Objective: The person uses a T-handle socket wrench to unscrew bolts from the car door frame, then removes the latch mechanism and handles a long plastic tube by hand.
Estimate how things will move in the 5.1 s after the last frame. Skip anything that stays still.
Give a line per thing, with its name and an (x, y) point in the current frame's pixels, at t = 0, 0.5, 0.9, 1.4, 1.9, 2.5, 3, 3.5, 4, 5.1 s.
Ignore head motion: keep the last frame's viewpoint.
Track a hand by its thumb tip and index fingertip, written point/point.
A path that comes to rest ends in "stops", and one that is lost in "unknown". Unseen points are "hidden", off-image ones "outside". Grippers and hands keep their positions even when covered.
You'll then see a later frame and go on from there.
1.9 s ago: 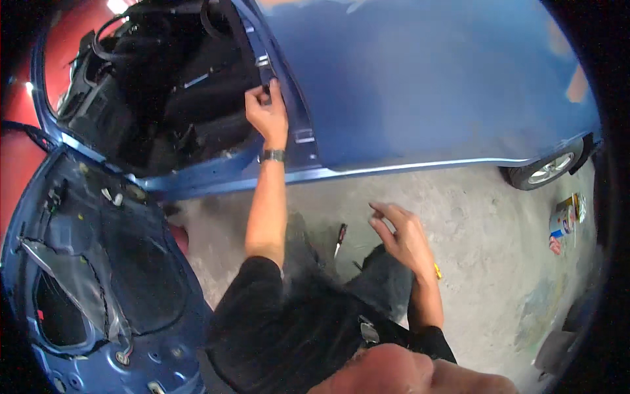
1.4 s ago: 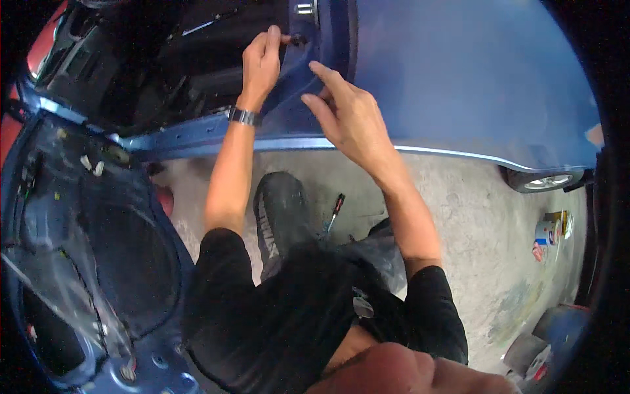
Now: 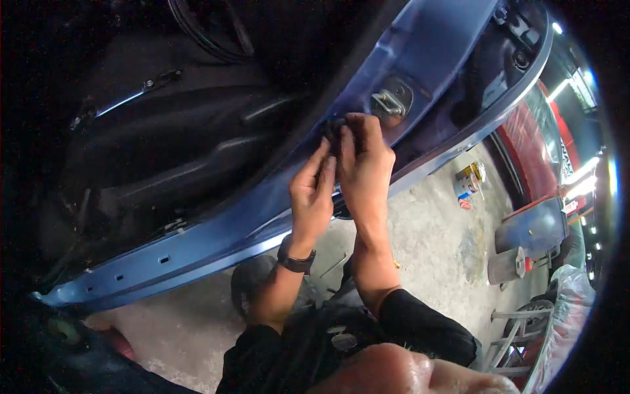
small black door switch: (333, 132) (326, 130) (332, 137) (331, 136) (332, 135) (320, 135) (325, 140) (323, 131) (324, 128) (325, 133)
left hand: (326, 162)/(325, 142) (322, 158)/(331, 141) (321, 159)/(329, 143) (321, 163)/(325, 150) (322, 160)/(329, 145) (311, 150)/(318, 139) (308, 153)/(320, 141) (314, 153)/(321, 137) (312, 158)/(325, 146) (311, 165)/(325, 145)
right hand: (347, 128)/(352, 121) (345, 126)/(343, 117) (344, 143)/(347, 131) (342, 150)/(346, 142) (344, 147)/(354, 144) (333, 135)/(349, 144) (337, 135)/(347, 144) (329, 135)/(338, 135) (329, 137)/(339, 137) (336, 142)/(343, 137)

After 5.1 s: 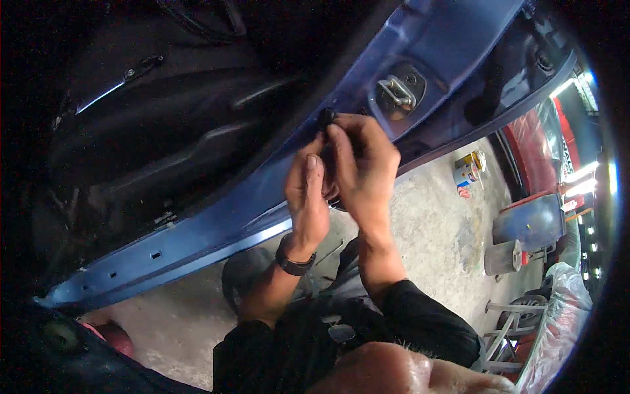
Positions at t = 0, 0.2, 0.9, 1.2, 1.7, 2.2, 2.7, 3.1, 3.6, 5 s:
small black door switch: (325, 121) (329, 122) (297, 125) (294, 125) (298, 118) (293, 121) (294, 120) (295, 117) (297, 119) (327, 127)
left hand: (309, 157)/(324, 134) (309, 157)/(323, 137) (300, 135)/(286, 115) (301, 130)/(285, 123) (298, 127)/(284, 126) (300, 133)/(292, 123) (298, 134)/(296, 126) (287, 133)/(288, 122) (249, 90)/(243, 93) (295, 113)/(290, 97)
right hand: (337, 131)/(345, 126) (335, 134)/(342, 127) (302, 161)/(319, 127) (311, 158)/(302, 130) (313, 135)/(289, 124) (290, 130)/(278, 122) (295, 126)/(282, 117) (301, 124)/(293, 120) (312, 128)/(287, 131) (313, 121)/(329, 124)

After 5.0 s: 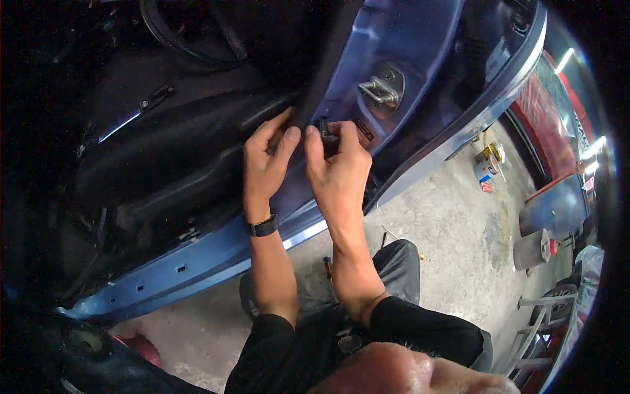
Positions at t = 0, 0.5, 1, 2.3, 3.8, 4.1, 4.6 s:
small black door switch: (327, 137) (332, 134) (330, 129) (328, 121) (321, 122) (325, 125) (328, 130)
left hand: (297, 128)/(292, 113) (300, 131)/(291, 114) (300, 131)/(291, 115) (311, 137)/(308, 135) (314, 143)/(305, 127) (298, 142)/(291, 134) (307, 148)/(303, 131)
right hand: (313, 132)/(329, 134) (320, 131)/(334, 130) (339, 140)/(338, 123) (335, 147)/(341, 110) (324, 147)/(333, 110) (333, 154)/(349, 115) (326, 143)/(338, 117)

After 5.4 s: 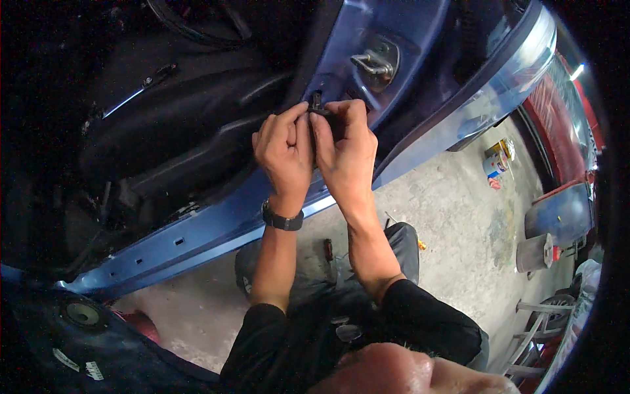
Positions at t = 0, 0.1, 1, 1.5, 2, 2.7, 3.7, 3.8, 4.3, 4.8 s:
small black door switch: (318, 107) (320, 106) (327, 102) (327, 102) (327, 102) (325, 102) (309, 91) (313, 92) (314, 98) (312, 90)
small dark bolt: hidden hidden hidden (303, 221) (346, 211) (337, 204) (326, 173) (331, 166) (327, 135) hidden
left hand: (305, 117)/(305, 106) (306, 117)/(306, 107) (268, 134)/(264, 114) (268, 215)/(294, 189) (243, 69)/(243, 65) (304, 106)/(294, 94) (298, 101)/(291, 80) (304, 108)/(298, 82) (312, 108)/(306, 84) (294, 109)/(301, 83)
right hand: (321, 117)/(334, 109) (322, 115)/(334, 105) (321, 131)/(344, 92) (308, 229)/(304, 211) (344, 218)/(350, 206) (338, 211)/(339, 201) (327, 180)/(330, 165) (326, 174)/(330, 160) (328, 142)/(334, 129) (307, 134)/(322, 91)

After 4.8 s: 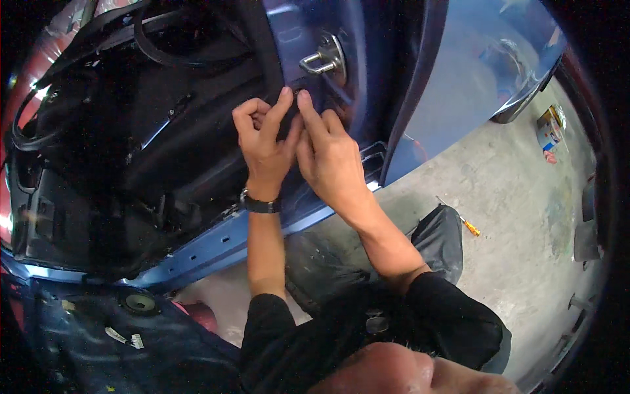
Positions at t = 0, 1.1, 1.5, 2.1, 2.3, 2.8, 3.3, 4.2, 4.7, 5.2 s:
small dark bolt: hidden (303, 129) (308, 117) (301, 106) (298, 106) (299, 103) (319, 132) (307, 96) stops
left hand: (293, 115)/(285, 93) (284, 99)/(291, 85) (284, 98)/(283, 85) (278, 99)/(288, 83) (281, 98)/(289, 83) (286, 102)/(289, 87) (283, 94)/(262, 82) (298, 94)/(278, 80) (297, 97)/(278, 81) (300, 99)/(280, 81)
right hand: (304, 138)/(307, 94) (302, 137)/(309, 123) (310, 131)/(316, 117) (297, 114)/(311, 103) (297, 113)/(307, 104) (295, 113)/(306, 109) (315, 138)/(320, 118) (312, 103)/(314, 94) (312, 104)/(315, 93) (314, 101)/(318, 91)

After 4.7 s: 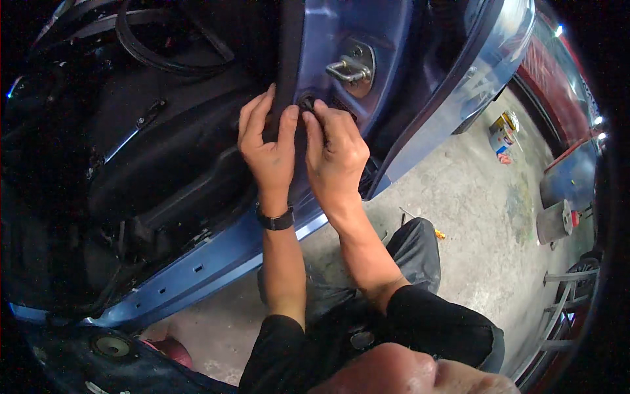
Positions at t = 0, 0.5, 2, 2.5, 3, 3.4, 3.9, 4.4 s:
right hand: (314, 116)/(320, 104) (316, 113)/(323, 102) (303, 112)/(319, 118) (309, 110)/(319, 114) (310, 109)/(321, 111) (305, 106)/(320, 115) (314, 110)/(326, 112) (304, 112)/(319, 119)

